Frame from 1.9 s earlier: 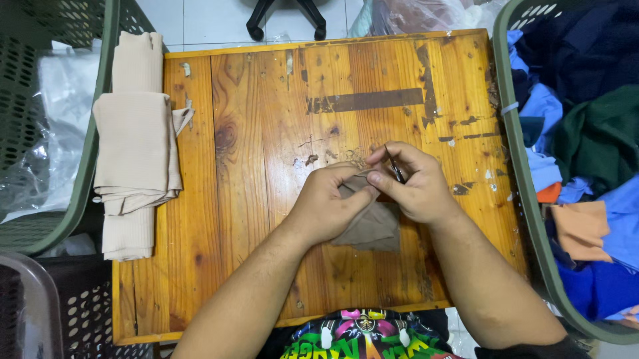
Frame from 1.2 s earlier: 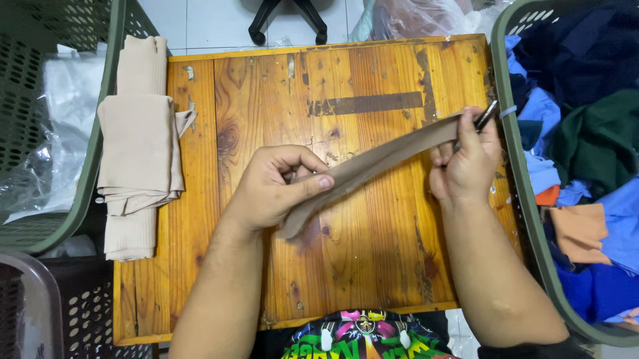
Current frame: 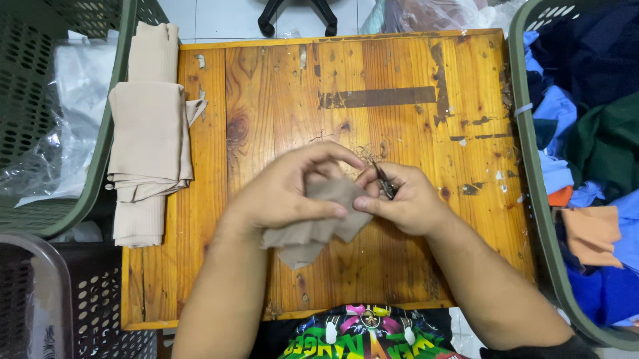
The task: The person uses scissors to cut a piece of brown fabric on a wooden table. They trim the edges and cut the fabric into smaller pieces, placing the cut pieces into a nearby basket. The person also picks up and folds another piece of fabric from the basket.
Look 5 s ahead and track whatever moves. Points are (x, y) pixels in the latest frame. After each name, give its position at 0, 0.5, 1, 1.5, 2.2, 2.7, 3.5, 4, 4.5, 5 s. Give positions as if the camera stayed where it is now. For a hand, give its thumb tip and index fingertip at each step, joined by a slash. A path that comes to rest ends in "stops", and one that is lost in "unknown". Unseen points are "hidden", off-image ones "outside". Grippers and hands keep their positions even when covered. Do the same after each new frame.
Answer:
brown fabric strip: (324, 214) (331, 192) (345, 199) (351, 186) (352, 175) (355, 179) (360, 180) (364, 174) (365, 175) (369, 171)
black thread snips: (384, 182) (387, 180) (395, 164) (398, 166) (412, 160) (377, 196) (383, 195) (380, 194) (384, 195) (385, 196)
left hand: (348, 215)/(361, 160) (319, 148)/(321, 111) (348, 174)/(321, 202) (315, 146)/(315, 149) (345, 159)/(335, 123) (352, 165)/(363, 133) (359, 172)/(375, 147) (355, 174)/(370, 142) (360, 174)/(376, 146) (360, 176)/(376, 147)
right hand: (355, 204)/(358, 182) (361, 191)/(362, 186) (365, 170)/(361, 164) (369, 171)/(367, 149) (421, 147)/(398, 149) (370, 170)/(357, 191) (372, 166)/(362, 192) (368, 172)/(365, 196) (375, 169)/(360, 193) (371, 168)/(369, 192)

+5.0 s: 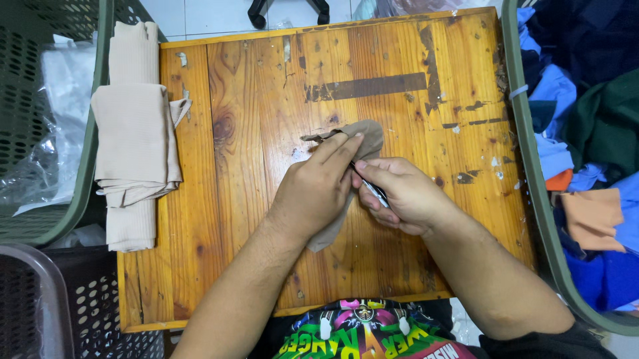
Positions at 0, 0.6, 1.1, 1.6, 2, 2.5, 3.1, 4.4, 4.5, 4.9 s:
brown fabric strip: (355, 165) (339, 174) (338, 169) (323, 170) (324, 168) (326, 168) (327, 171) (334, 171) (334, 170) (356, 145)
black thread snips: (372, 189) (410, 133) (389, 155) (362, 154) (361, 153) (364, 153) (369, 154) (376, 148) (381, 148) (411, 139)
left hand: (347, 169)/(361, 139) (339, 151)/(330, 119) (360, 170)/(352, 143) (347, 157)/(328, 130) (352, 163)/(334, 137) (352, 161)/(336, 136) (357, 165)/(343, 137) (360, 169)/(348, 141) (363, 168)/(351, 138) (381, 188)/(380, 159)
right hand: (357, 161)/(356, 186) (384, 138)/(392, 123) (366, 173)/(371, 131) (368, 160)/(356, 151) (371, 163)/(362, 154) (369, 161)/(364, 154) (377, 161)/(366, 156) (384, 159)/(379, 151) (384, 154)/(380, 146) (386, 143)/(387, 123)

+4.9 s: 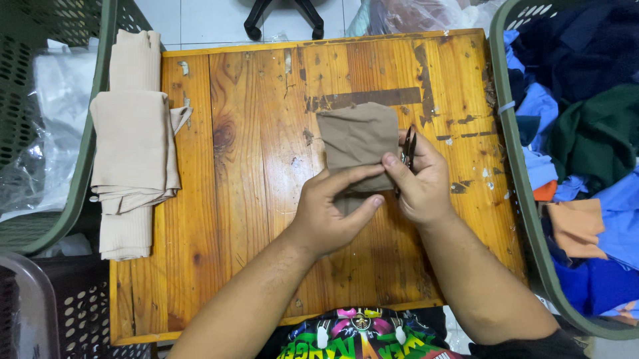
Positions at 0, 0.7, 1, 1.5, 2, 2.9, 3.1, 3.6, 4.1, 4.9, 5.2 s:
brown fabric strip: (356, 155) (335, 181) (333, 180) (335, 181) (337, 177) (344, 178) (348, 178) (345, 182) (357, 184) (344, 202) (341, 198)
black thread snips: (408, 150) (380, 174) (370, 181) (404, 160) (416, 147) (433, 144) (440, 141) (427, 154) (419, 152) (401, 160) (405, 156)
left hand: (381, 196)/(381, 168) (332, 159)/(329, 141) (348, 167)/(342, 155) (357, 175)/(353, 163) (358, 176)/(336, 129) (365, 188)/(349, 133) (366, 191)/(353, 133) (360, 190)/(349, 130) (369, 195)/(370, 147) (349, 163)/(347, 157) (306, 140)/(316, 144)
right hand: (385, 153)/(386, 134) (387, 156)/(355, 154) (377, 168)/(352, 161) (374, 159)/(375, 156) (397, 144)/(387, 142) (412, 138)/(406, 138) (419, 132)/(415, 132) (442, 130)/(419, 123) (391, 151)/(389, 146) (371, 165)/(374, 161) (379, 159)/(380, 158)

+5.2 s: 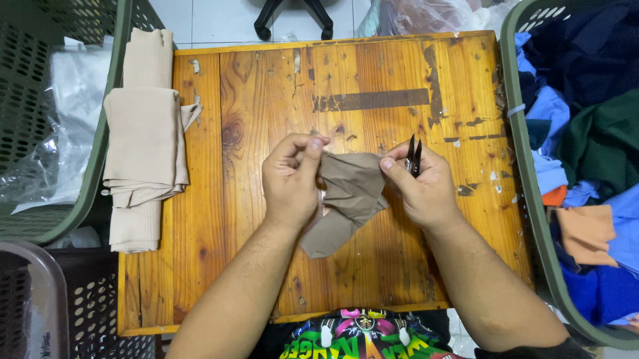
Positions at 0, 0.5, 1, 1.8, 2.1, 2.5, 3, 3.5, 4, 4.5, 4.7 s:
black thread snips: (412, 158) (408, 161) (403, 154) (367, 168) (367, 168) (368, 168) (379, 169) (405, 157) (403, 161) (402, 166) (402, 160)
left hand: (314, 139)/(323, 143) (365, 174)/(362, 165) (354, 164)/(357, 161) (354, 165)/(359, 165) (352, 164)/(360, 162) (353, 167)/(360, 165) (357, 168)/(361, 167) (340, 153)/(333, 128) (349, 165)/(337, 127) (361, 180)/(349, 133) (358, 178)/(348, 130)
right hand: (386, 159)/(387, 158) (374, 162)/(378, 156) (399, 156)/(376, 156) (375, 174)/(368, 191) (376, 172)/(368, 193) (377, 173)/(368, 194) (378, 169)/(368, 180) (385, 160)/(386, 167) (376, 167)/(370, 156) (371, 174)/(373, 167) (392, 159)/(377, 156)

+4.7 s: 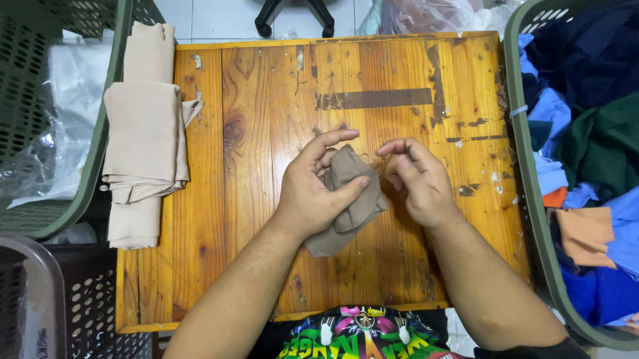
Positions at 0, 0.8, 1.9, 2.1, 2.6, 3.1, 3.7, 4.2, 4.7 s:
brown fabric strip: (351, 199) (351, 202) (352, 204) (355, 205) stops
black thread snips: (407, 160) (391, 177) (397, 169) (398, 170) (399, 173) (402, 167) (390, 170) (386, 175) (387, 176)
left hand: (364, 176)/(354, 128) (360, 171)/(356, 125) (360, 173)/(359, 133) (353, 172)/(360, 154) (364, 169)/(372, 170) (358, 166)/(367, 169) (356, 162)/(358, 154) (360, 166)/(362, 160) (361, 168)/(363, 161)
right hand: (397, 158)/(382, 154) (377, 174)/(378, 170) (383, 163)/(383, 167) (385, 164)/(385, 166) (367, 177)/(376, 163) (375, 167)/(376, 163) (379, 169)/(374, 154) (374, 174)/(376, 166) (374, 171)/(374, 166)

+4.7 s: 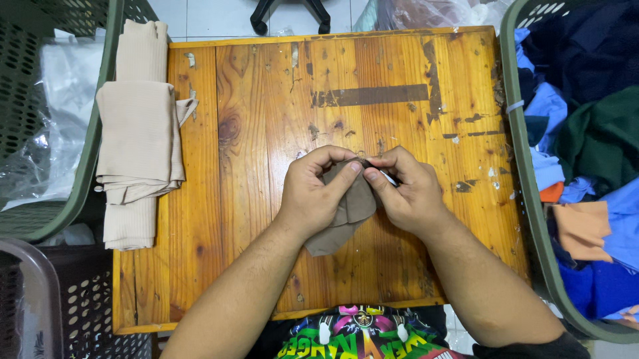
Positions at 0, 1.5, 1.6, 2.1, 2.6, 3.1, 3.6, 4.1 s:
black thread snips: (383, 174) (385, 167) (385, 166) (384, 171) (393, 154) (402, 162) (425, 155) (418, 163)
left hand: (357, 165)/(358, 159) (357, 165)/(365, 164) (359, 165)/(364, 164) (358, 167)/(366, 167) (353, 160)/(361, 157) (322, 144)/(327, 142) (355, 163)/(343, 141) (372, 173)/(374, 168)
right hand: (370, 169)/(370, 164) (375, 165)/(372, 166) (375, 163)/(373, 164) (374, 170)/(370, 165) (389, 153)/(382, 145) (371, 182)/(374, 154) (383, 167)/(399, 138) (379, 168)/(390, 146)

